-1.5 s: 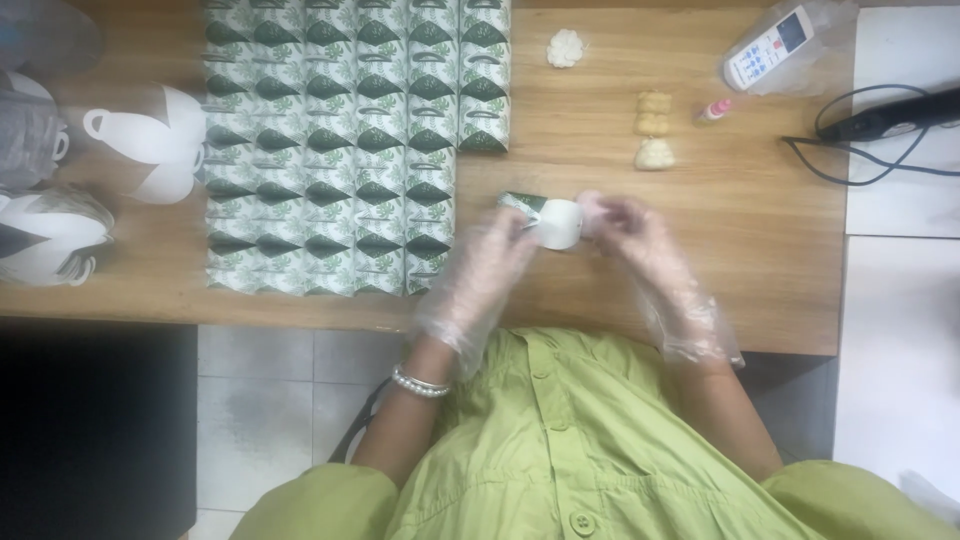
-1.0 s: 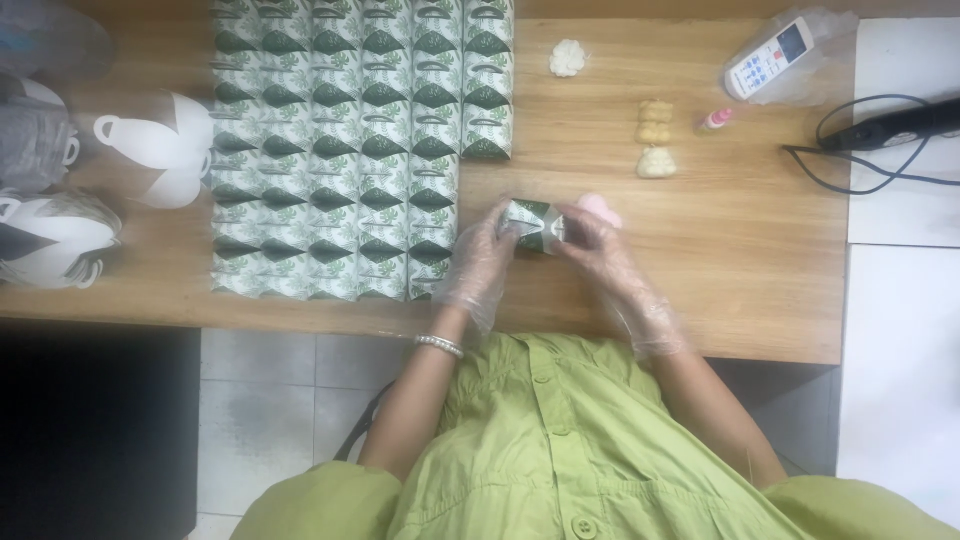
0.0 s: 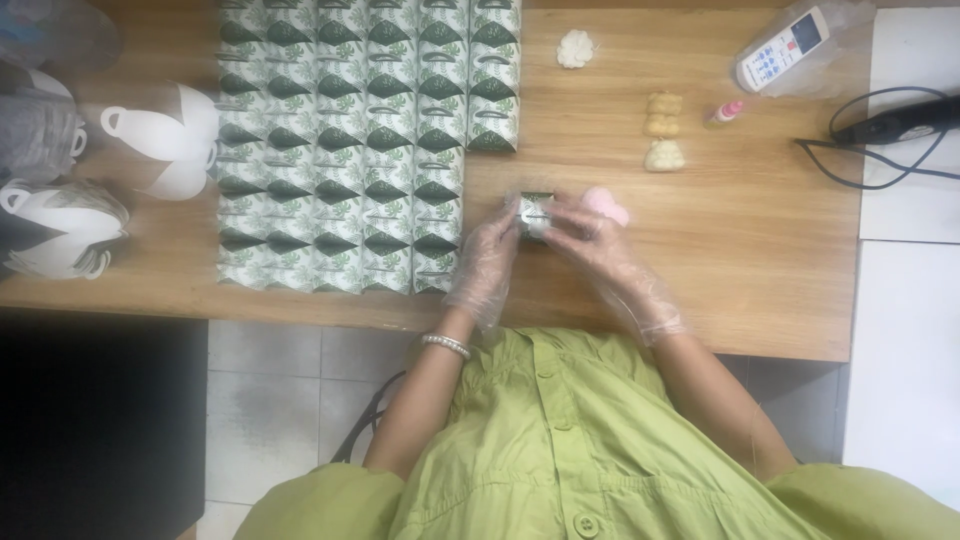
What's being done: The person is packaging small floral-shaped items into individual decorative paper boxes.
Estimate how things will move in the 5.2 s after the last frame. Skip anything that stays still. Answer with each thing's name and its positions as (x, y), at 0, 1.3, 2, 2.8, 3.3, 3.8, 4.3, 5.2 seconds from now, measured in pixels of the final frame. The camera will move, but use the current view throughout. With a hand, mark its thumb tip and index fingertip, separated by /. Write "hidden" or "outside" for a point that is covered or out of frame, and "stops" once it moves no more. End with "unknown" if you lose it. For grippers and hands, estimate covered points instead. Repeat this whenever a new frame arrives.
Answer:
green leaf-patterned folded paper box: (535, 214) (520, 212) (503, 203) (445, 216) (347, 210) stops
white petal-shaped unfolded paper box: (170, 139) (170, 139) (170, 139) (170, 139) (170, 139) (170, 139) (206, 141) (95, 160)
left hand: (522, 227)/(521, 192) (517, 231)/(522, 225) (514, 242)/(501, 222) (459, 257)/(461, 241) (175, 203)/(182, 202) (190, 180)/(167, 184) (250, 176)/(246, 163) (32, 282)/(28, 200)
right hand: (547, 239)/(543, 209) (528, 222)/(527, 205) (514, 201)/(515, 189) (480, 219)/(484, 184) (423, 244)/(410, 238) (275, 202)/(271, 191) (248, 145)/(236, 125) (241, 128)/(269, 84)

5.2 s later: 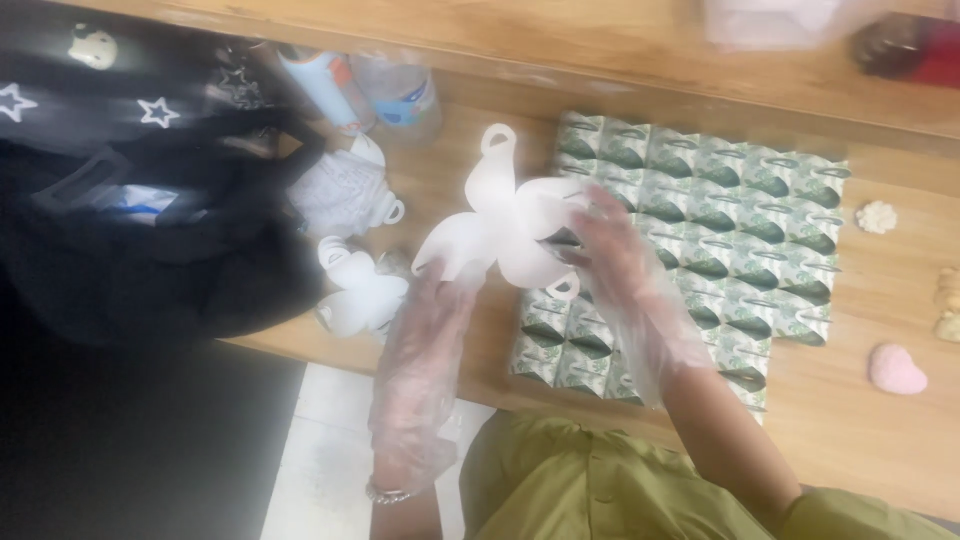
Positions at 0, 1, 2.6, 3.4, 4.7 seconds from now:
white petal-shaped unfolded paper box: (502, 225) (760, 377) (921, 425) stops
small translucent printed sachet: hidden hidden outside outside (858, 376)
left hand: (466, 318)/(453, 248) (738, 405)/(695, 353) outside unknown
right hand: (577, 219)/(577, 187) (785, 397)/(777, 379) outside outside (924, 379)/(906, 370)

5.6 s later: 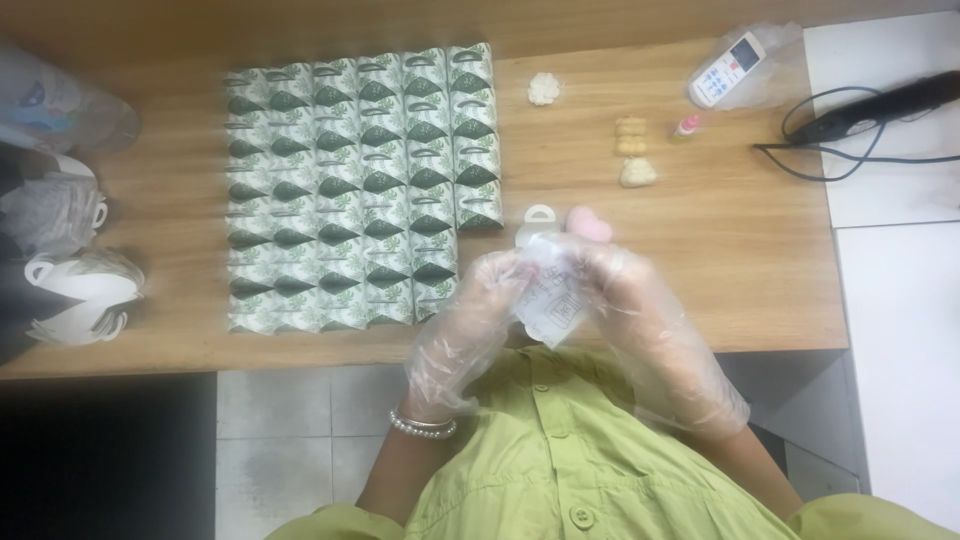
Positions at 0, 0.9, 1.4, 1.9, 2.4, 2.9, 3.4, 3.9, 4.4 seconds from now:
small translucent printed sachet: (552, 291) (555, 282) (577, 239) (570, 250) (588, 282) (581, 289) (535, 290) (484, 275) (141, 195)
white flower-shaped candle: (545, 89) (545, 89) (545, 89) (545, 89) (545, 89) (545, 89) (545, 89) (537, 100) (494, 147)
left hand: (534, 266)/(556, 259) (552, 290)/(542, 243) (573, 261)/(578, 251) (574, 279)/(583, 261) (616, 345)/(631, 315) (576, 348)/(595, 261) (527, 320)/(509, 284) (515, 307)/(513, 297) (485, 207)/(498, 191)
right hand: (582, 256)/(545, 249) (577, 271)/(544, 274) (599, 266)/(575, 261) (583, 264)/(593, 221) (582, 270)/(563, 235) (571, 295)/(551, 288) (577, 106)/(581, 95) (539, 119)/(539, 104) (516, 209)/(522, 137)

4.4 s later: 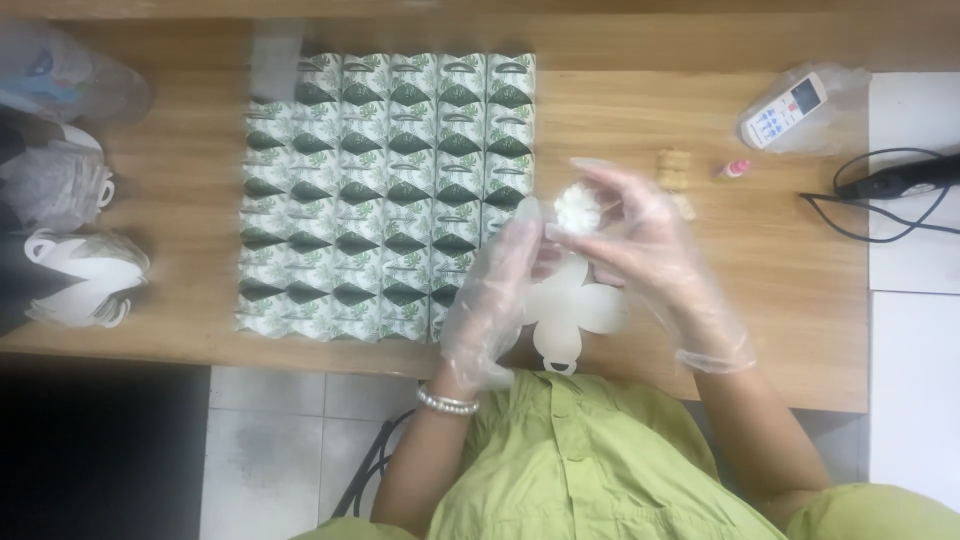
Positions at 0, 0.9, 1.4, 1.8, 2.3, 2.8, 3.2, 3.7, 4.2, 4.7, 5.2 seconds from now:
white flower-shaped candle: (578, 208) (553, 344) (567, 370) (541, 352) (525, 314) (503, 300) (550, 361) (579, 397) (594, 355) (608, 358) (592, 359)
left hand: (527, 235)/(539, 216) (537, 298)/(559, 256) (557, 313)/(572, 263) (555, 299)/(566, 257) (556, 276)/(555, 232) (546, 264)/(522, 231) (585, 317)/(576, 274) (599, 367)/(567, 246) (568, 315)/(559, 249) (519, 291)/(585, 277) (563, 316)/(585, 279)
right hand: (560, 241)/(574, 165) (588, 322)/(568, 274) (599, 336)/(590, 305) (590, 332)/(595, 318) (591, 337)/(609, 341) (609, 333)/(622, 334) (607, 333)/(614, 270) (625, 321)/(608, 270) (636, 293)/(627, 255) (669, 276)/(634, 254) (650, 299)/(615, 263)

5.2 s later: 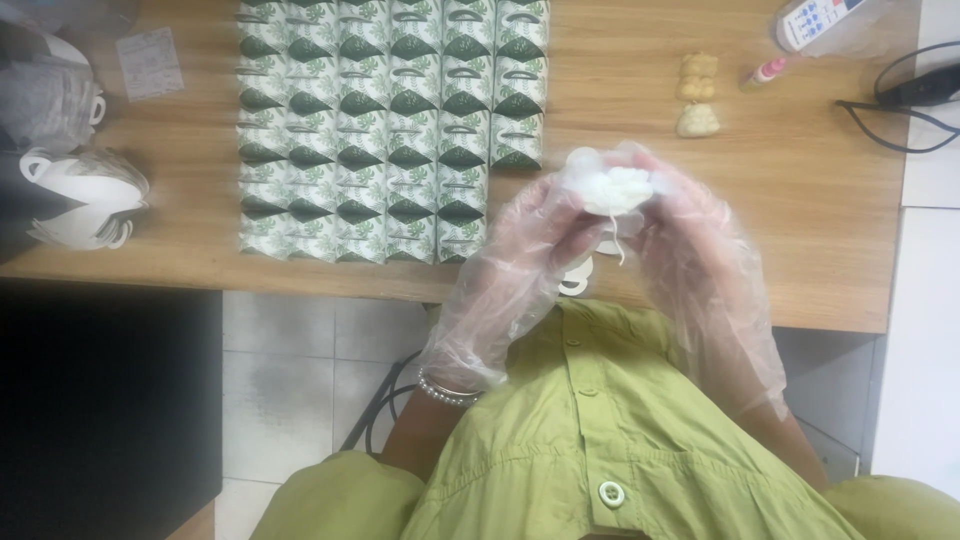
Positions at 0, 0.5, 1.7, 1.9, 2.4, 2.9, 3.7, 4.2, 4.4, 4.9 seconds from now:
white flower-shaped candle: (615, 191) (612, 201) (607, 207) (609, 203) (617, 198) (629, 201) (608, 177) (544, 201) (505, 207) (366, 207)
left hand: (575, 204)/(599, 169) (575, 198)/(605, 166) (577, 189)/(615, 176) (589, 207)/(603, 174) (588, 211)/(594, 184) (554, 193)/(570, 177) (495, 219)/(513, 210) (456, 210)/(469, 187) (381, 177)/(374, 144) (304, 78)/(277, 64)
right hand: (671, 189)/(632, 156) (637, 224)/(650, 165) (773, 172)/(698, 140) (754, 185)/(691, 144) (633, 218)/(620, 172) (683, 190)/(633, 160) (674, 179)/(616, 149) (593, 181)/(548, 165) (531, 187)/(504, 168) (377, 178)/(370, 174)

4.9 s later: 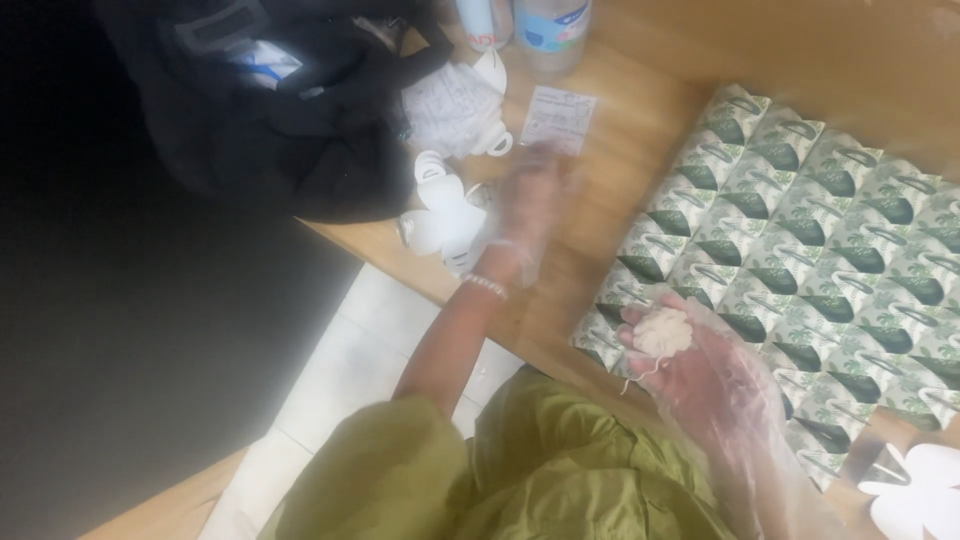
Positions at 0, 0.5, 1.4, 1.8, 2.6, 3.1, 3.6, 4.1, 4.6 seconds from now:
small translucent printed sachet: (557, 120) (516, 91) (856, 428) outside outside outside outside outside outside
white flower-shaped candle: (662, 332) (664, 308) (934, 477) hidden hidden outside outside outside outside
left hand: (579, 169)/(555, 146) (538, 118)/(535, 114) (798, 425)/(814, 402) outside outside outside outside outside outside
right hand: (711, 320)/(665, 298) (709, 290)/(658, 277) (954, 501)/(954, 452) outside outside/(924, 472) outside outside outside/(945, 448) outside

